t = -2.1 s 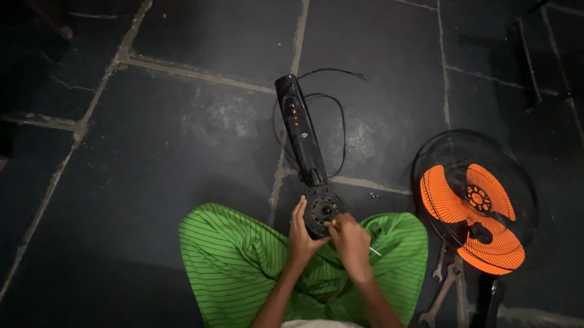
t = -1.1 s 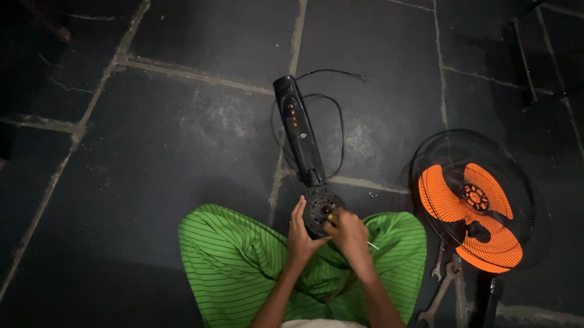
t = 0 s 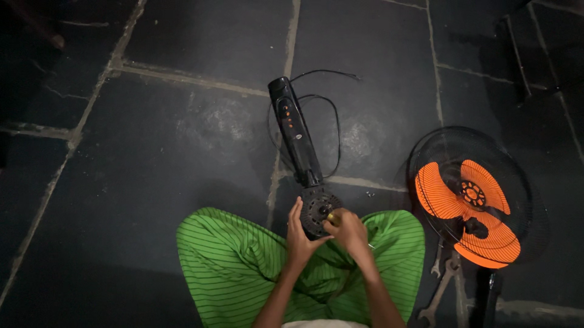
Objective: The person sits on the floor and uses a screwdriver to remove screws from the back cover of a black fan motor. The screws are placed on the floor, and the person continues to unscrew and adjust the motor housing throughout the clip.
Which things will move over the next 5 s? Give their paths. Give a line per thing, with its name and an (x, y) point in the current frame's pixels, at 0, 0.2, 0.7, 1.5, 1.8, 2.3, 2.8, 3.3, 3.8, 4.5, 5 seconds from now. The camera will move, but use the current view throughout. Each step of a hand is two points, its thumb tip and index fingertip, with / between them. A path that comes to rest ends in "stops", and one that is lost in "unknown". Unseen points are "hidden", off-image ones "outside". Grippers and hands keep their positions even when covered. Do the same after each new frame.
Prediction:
black fan motor with control column: (305, 160) (306, 160) (305, 161) (300, 162) (303, 163) (302, 164) (305, 163) (311, 163) (291, 170) stops
yellow-handled screwdriver: (335, 220) (336, 220) (407, 205) (333, 199) (334, 197) (327, 193) (329, 194) (331, 199) hidden hidden hidden
small metal screw: hidden hidden (380, 186) (382, 200) stops
left hand: (333, 237)/(299, 201) (335, 238)/(299, 201) (333, 236)/(300, 199) (300, 197)/(297, 192) (298, 197)/(298, 193) (302, 196)/(299, 194) (304, 198)/(301, 194) (300, 195)/(299, 193) (269, 185)/(270, 180) (303, 226)/(264, 186) (303, 219)/(270, 185)
right hand: (324, 223)/(333, 216) (326, 224)/(331, 221) (379, 187)/(383, 185) (324, 195)/(324, 194) (323, 195)/(327, 193) (319, 193)/(323, 192) (322, 193)/(326, 192) (324, 193)/(322, 194) (293, 240)/(303, 195) (290, 240)/(313, 194) (292, 239)/(310, 197)

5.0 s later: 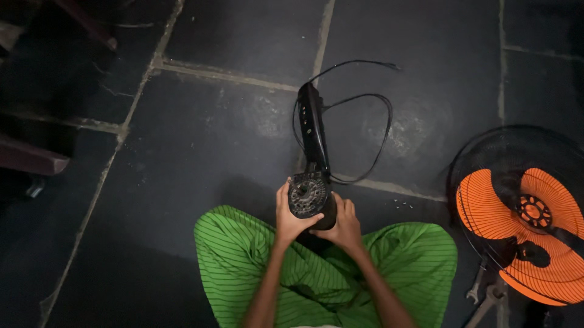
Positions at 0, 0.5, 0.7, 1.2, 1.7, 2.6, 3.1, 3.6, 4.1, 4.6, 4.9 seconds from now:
black fan motor with control column: (317, 159) (315, 161) (316, 159) (320, 161) (328, 158) (329, 159) (330, 160) (330, 160) (317, 168) stops
left hand: (323, 215)/(289, 178) (299, 190)/(305, 190) (315, 196)/(319, 191) (337, 202)/(337, 203) (337, 214)/(343, 218) (316, 200)/(322, 188) (321, 206)/(323, 192) (322, 208)/(325, 193) (304, 188)/(292, 181) (324, 161)/(316, 155) (325, 159)/(306, 160)
right hand: (313, 233)/(335, 192) (320, 236)/(337, 192) (329, 238)/(343, 193) (353, 228)/(353, 193) (354, 205)/(353, 198) (355, 205)/(352, 197) (356, 207)/(353, 196) (358, 207)/(355, 195) (362, 200)/(361, 199) (360, 203)/(361, 203) (367, 201)/(367, 203)

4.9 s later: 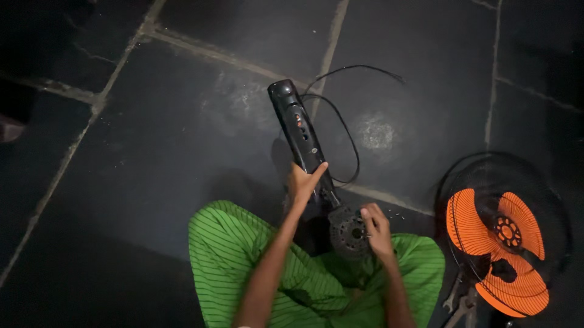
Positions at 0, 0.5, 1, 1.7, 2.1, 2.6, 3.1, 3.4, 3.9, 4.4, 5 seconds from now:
black fan motor with control column: (318, 171) (328, 172) (322, 176) (302, 182) (315, 185) (332, 162) (327, 149) (325, 144) (339, 145) (333, 147) (349, 137)
left hand: (326, 164)/(303, 162) (326, 186)/(319, 165) (331, 192)/(329, 167) (320, 193)/(310, 180) (335, 205)/(327, 186) (353, 173)/(324, 159) (341, 138)/(330, 140) (333, 131)/(327, 136) (354, 141)/(340, 142) (349, 144)/(314, 134) (364, 127)/(328, 121)
right hand: (365, 211)/(363, 213) (387, 193)/(377, 197) (379, 193)/(374, 194) (354, 187)/(347, 193) (353, 189)/(350, 188) (365, 202)/(367, 194) (348, 197)/(355, 181) (350, 192)/(355, 178) (364, 187)/(361, 179) (384, 189)/(373, 187) (349, 222)/(387, 197)

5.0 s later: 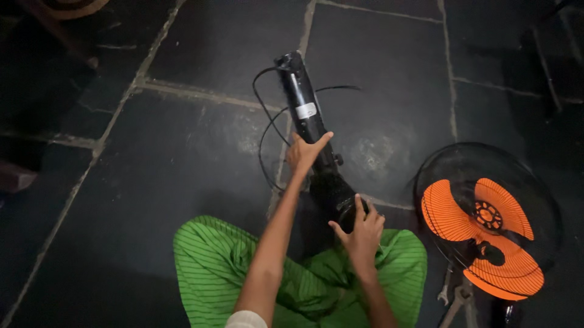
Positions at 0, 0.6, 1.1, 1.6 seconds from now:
black fan motor with control column: (318, 146) (303, 147) (288, 166) (283, 182)
yellow-handled screwdriver: hidden (364, 195) (365, 183) (363, 176)
left hand: (330, 136)/(302, 137) (302, 129)/(294, 135) (281, 149)/(276, 155) (268, 173)/(263, 172)
right hand: (329, 222)/(359, 194) (332, 212)/(353, 172) (338, 217)/(344, 168) (342, 213)/(339, 171)

